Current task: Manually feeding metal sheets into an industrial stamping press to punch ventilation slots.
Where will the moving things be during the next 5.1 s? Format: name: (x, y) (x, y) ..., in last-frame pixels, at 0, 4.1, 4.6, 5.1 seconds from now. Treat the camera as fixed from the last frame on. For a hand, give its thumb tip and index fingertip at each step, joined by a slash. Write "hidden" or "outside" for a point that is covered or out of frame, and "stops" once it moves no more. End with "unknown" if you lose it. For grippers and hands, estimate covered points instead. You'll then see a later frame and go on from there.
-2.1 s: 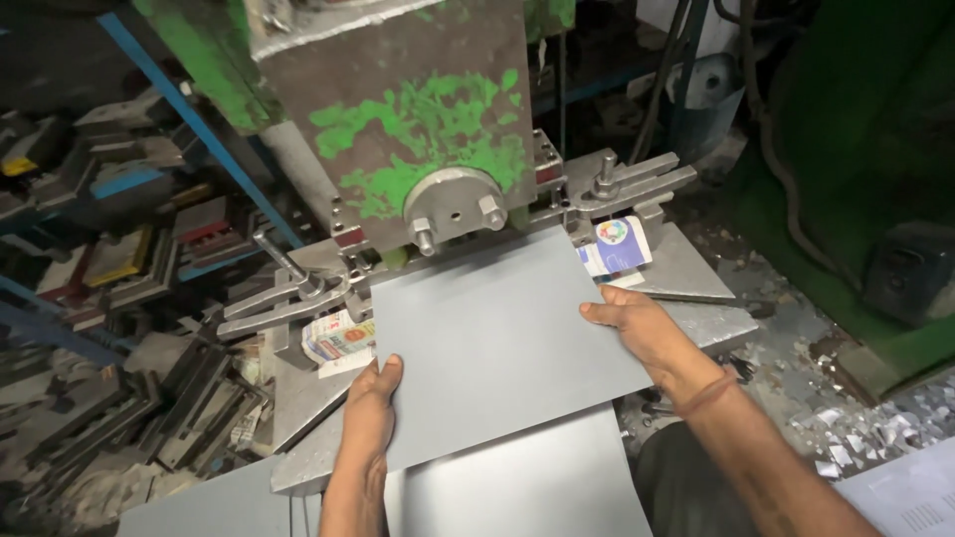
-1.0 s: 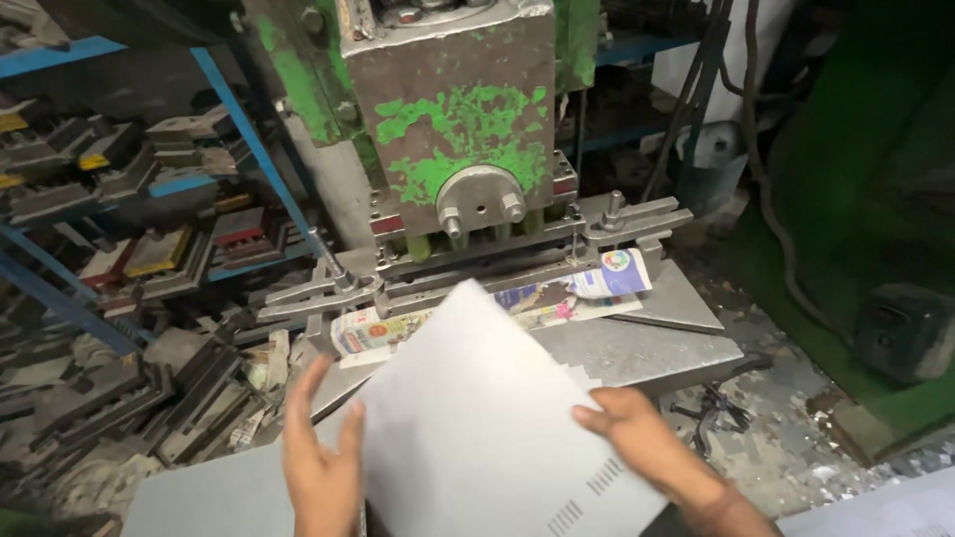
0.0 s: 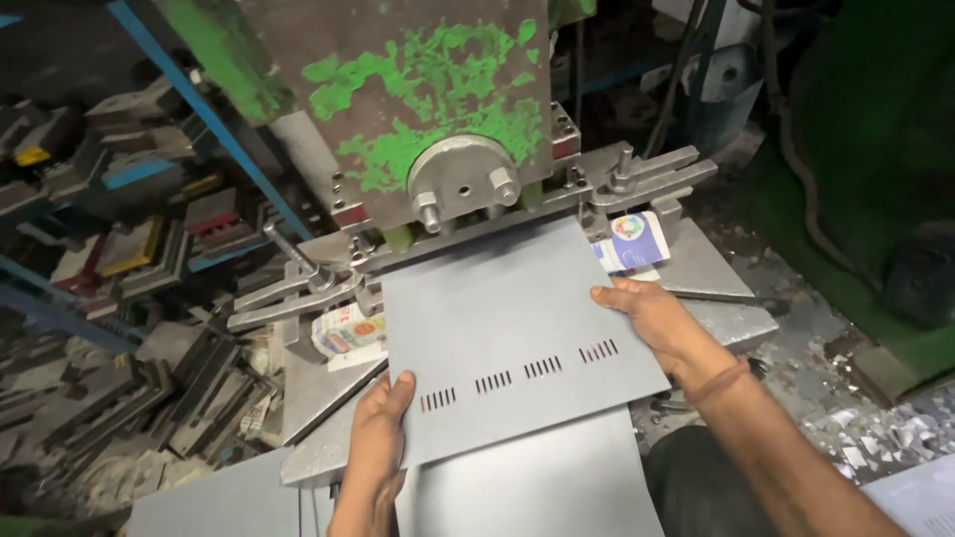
grey metal sheet: (515, 340) outside stops
grey metal sheet: (216, 503) (216, 503) (216, 503) outside

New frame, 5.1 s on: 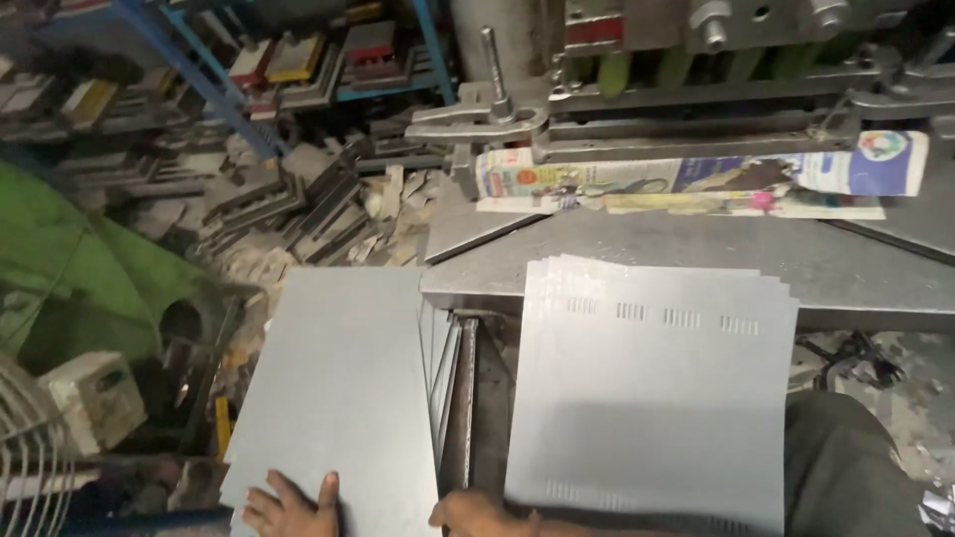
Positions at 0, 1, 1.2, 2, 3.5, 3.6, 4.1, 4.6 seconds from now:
grey metal sheet: (340, 406) (474, 431) (571, 397) (742, 235) (743, 197) (739, 236) (714, 355) (739, 197)
left hand: (331, 475)/(270, 478) (394, 532)/(362, 489) (463, 463)/(443, 456) (593, 252)/(601, 244) (583, 195)/(586, 193) (571, 260)/(575, 241) (612, 229)/(667, 197) (576, 224)/(584, 218)
right hand: (436, 516)/(444, 519) (553, 439)/(576, 398) (702, 437)/(702, 402) (869, 272)/(835, 262) (847, 221)/(834, 214) (843, 288)/(834, 295) (758, 328)/(734, 328) (844, 196)/(809, 206)

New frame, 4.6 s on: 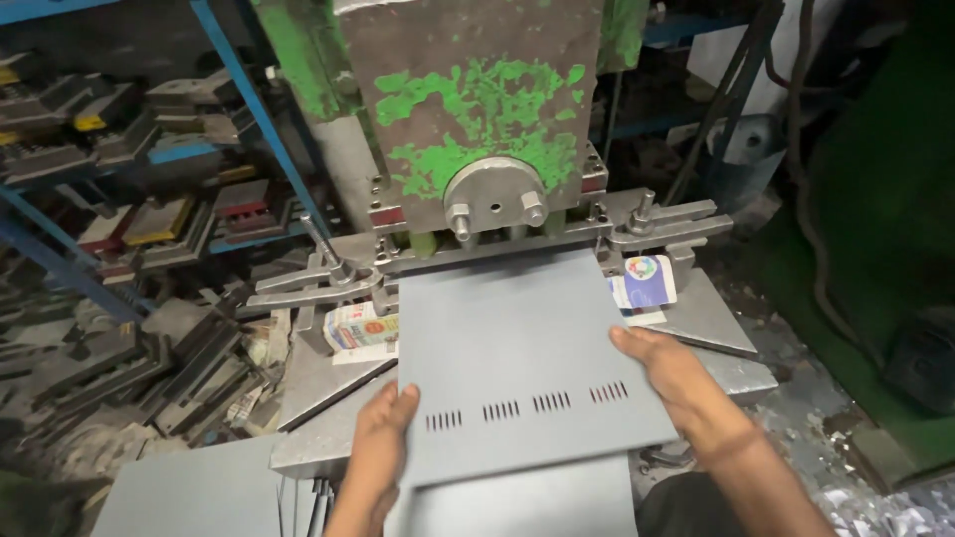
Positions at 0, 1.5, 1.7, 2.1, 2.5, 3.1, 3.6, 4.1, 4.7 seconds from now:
grey metal sheet: (522, 365) (530, 488) (530, 488) (530, 488) (530, 488) (530, 488) (530, 488) hidden hidden
grey metal sheet: (194, 495) hidden (338, 515) (506, 422) (529, 398) (509, 360) (515, 358) (487, 427) (502, 403)
right hand: (620, 339)/(603, 347) (659, 499)/(659, 467) (586, 468)/(555, 471) (621, 416)/(601, 411) (628, 403)/(612, 390) (596, 321)/(605, 307) (596, 317)/(609, 301) (620, 419)/(622, 389) (609, 396)/(593, 402)

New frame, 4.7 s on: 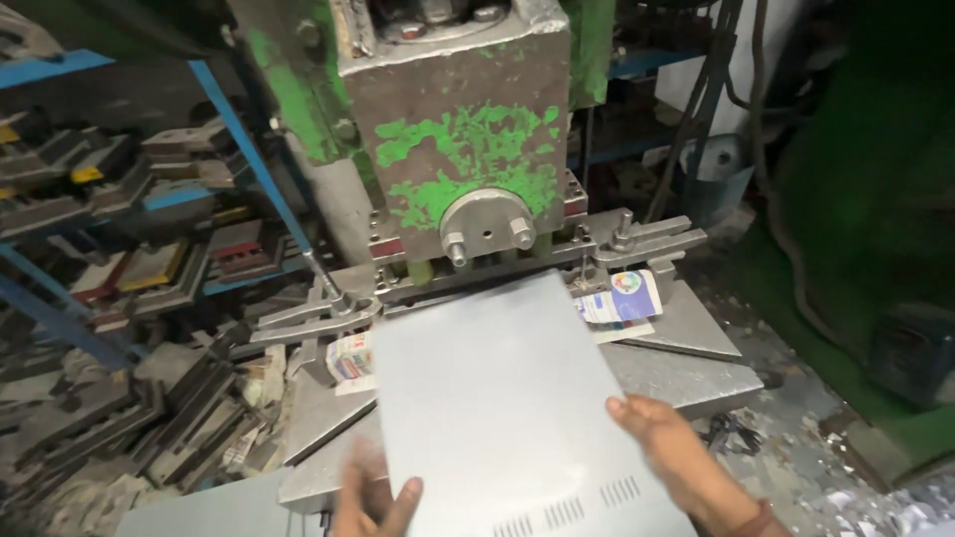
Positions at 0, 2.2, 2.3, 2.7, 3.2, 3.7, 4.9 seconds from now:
grey metal sheet: (515, 418) (554, 471) stops
grey metal sheet: (206, 510) hidden outside (456, 515) (512, 485) (504, 473) (522, 374)
right hand: (615, 404)/(600, 412) (640, 510)/(630, 498) (596, 536)/(583, 534) (582, 532)/(565, 507) outside (660, 500)/(641, 510) (613, 358)/(599, 362)

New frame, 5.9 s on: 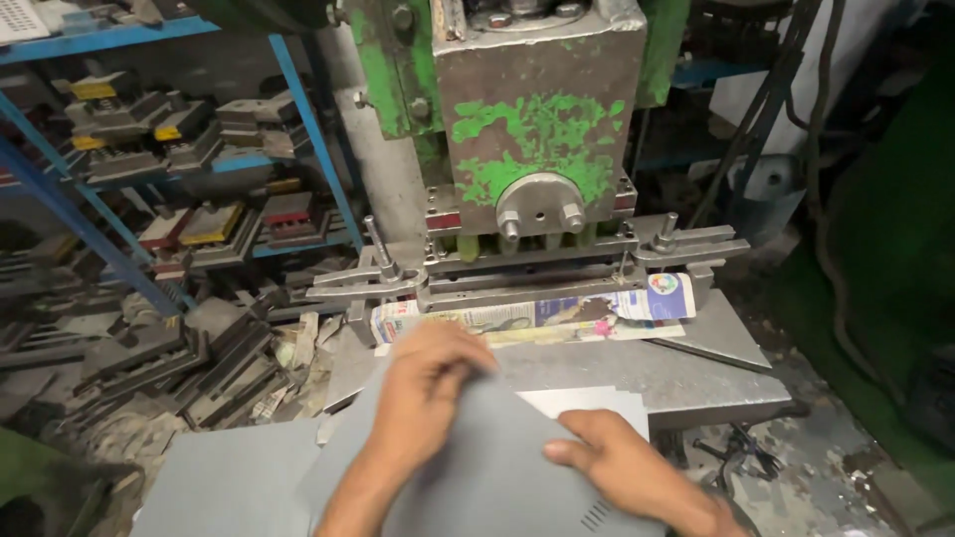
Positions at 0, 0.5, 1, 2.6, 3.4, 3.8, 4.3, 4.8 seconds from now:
grey metal sheet: (470, 470) (553, 363) (538, 358) (550, 491) (550, 491) (550, 491) hidden hidden
grey metal sheet: (224, 485) (224, 485) (224, 485) (256, 508) (540, 352) (544, 352) (525, 428) (545, 421)
left hand: (454, 385)/(478, 373) (452, 373)/(463, 360) (451, 349)/(460, 339) outside (454, 323)/(456, 326) (456, 319)/(461, 320) (426, 421)/(435, 397) (448, 411)/(392, 357)
right hand: (562, 449)/(553, 448) (645, 336)/(630, 340) (626, 315)/(615, 315) (559, 494)/(532, 498) (627, 322)/(627, 326) (631, 323)/(626, 324) (657, 423)/(657, 389) (634, 406)/(618, 401)

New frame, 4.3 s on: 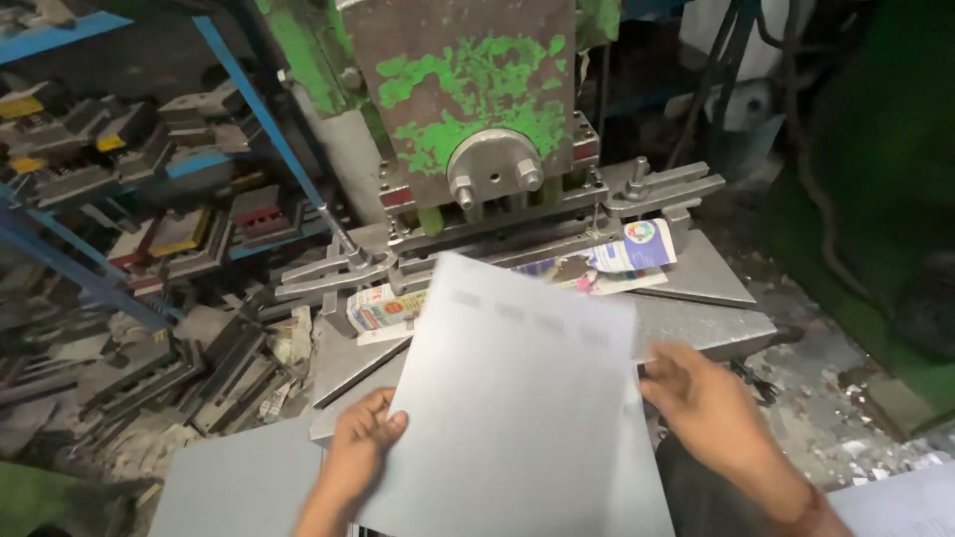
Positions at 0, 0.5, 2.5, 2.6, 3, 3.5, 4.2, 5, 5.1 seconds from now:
grey metal sheet: (515, 410) (532, 404) (545, 436) stops
grey metal sheet: (239, 480) (239, 480) (239, 480) (239, 480) outside (401, 494) (523, 341) (532, 325) (532, 319)
left hand: (408, 421)/(416, 394) (424, 411)/(362, 363) unknown
right hand: (642, 392)/(640, 356) (618, 377)/(603, 373) (673, 446)/(675, 421) (665, 448)/(665, 424) (656, 457)/(654, 431) (580, 453)/(548, 475) (611, 289)/(614, 295) (613, 292)/(614, 295) (628, 309)/(629, 311)

